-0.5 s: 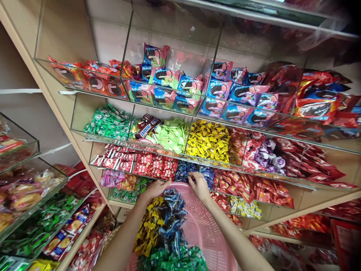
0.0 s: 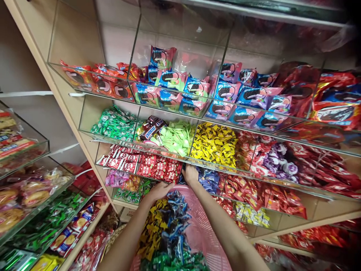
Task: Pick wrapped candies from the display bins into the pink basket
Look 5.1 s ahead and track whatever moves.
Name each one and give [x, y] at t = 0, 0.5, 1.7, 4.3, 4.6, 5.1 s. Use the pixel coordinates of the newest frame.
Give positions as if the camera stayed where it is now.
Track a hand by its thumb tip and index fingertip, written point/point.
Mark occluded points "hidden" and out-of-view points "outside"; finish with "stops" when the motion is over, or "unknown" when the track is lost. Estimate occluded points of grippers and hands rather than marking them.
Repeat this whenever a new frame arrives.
pink plastic basket: [183, 236] [184, 238] [186, 242] [186, 237] [186, 236] [187, 230]
first handful of blue candies: hidden [185, 171] [195, 226] hidden hidden hidden

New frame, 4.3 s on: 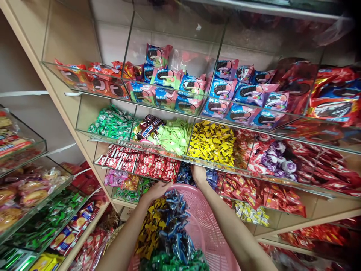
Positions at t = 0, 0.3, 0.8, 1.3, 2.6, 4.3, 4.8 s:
second handful of blue candies: hidden hidden hidden [192, 174] [179, 197] hidden hidden

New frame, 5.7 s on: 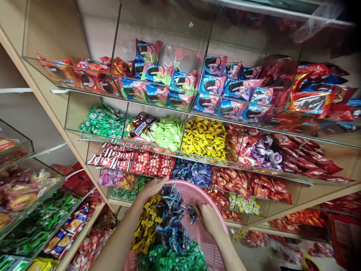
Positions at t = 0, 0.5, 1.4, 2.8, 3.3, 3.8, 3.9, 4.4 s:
right hand: [197, 207]/[196, 210] [195, 205]/[192, 209] [192, 204]/[193, 209] [192, 213]/[190, 202] unknown

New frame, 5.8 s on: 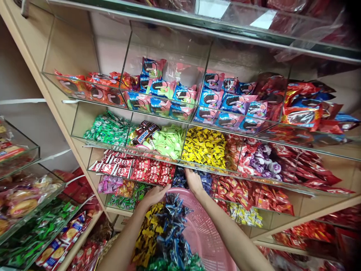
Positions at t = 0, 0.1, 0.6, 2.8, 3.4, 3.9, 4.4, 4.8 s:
pink plastic basket: [180, 238] [180, 237] [178, 239] [180, 227] [181, 231] [180, 236] [178, 240] [178, 238]
fourth handful of blue candies: hidden [187, 178] [188, 208] hidden hidden hidden hidden hidden
fifth handful of blue candies: hidden hidden hidden hidden hidden [180, 173] [192, 210] [186, 202]
right hand: [189, 174]/[185, 170] [188, 177]/[185, 175] [194, 208]/[192, 210] unknown

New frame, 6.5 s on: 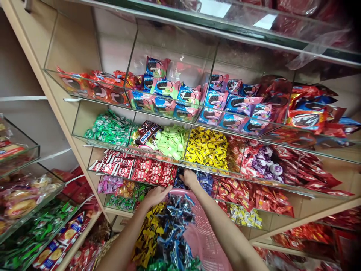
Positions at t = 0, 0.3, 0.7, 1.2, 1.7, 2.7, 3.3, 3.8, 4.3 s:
pink plastic basket: [180, 239] [182, 236] [182, 236] [181, 237] [181, 240] [181, 240] [182, 236] [181, 227] [182, 229]
sixth handful of blue candies: [181, 174] [182, 175] [184, 176] [186, 177] [189, 203] [184, 204] hidden hidden hidden

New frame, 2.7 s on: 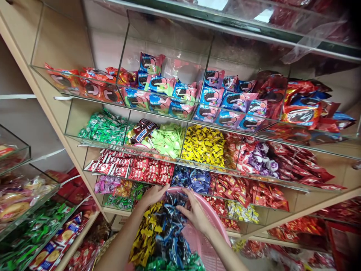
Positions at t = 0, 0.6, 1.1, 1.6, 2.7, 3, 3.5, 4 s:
pink plastic basket: [179, 237] [179, 234] [179, 224] [180, 227] [178, 238] stops
seventh handful of blue candies: hidden hidden hidden [177, 171] [192, 208] [187, 217] hidden hidden
right hand: [181, 206]/[182, 189] [178, 170]/[177, 165] unknown

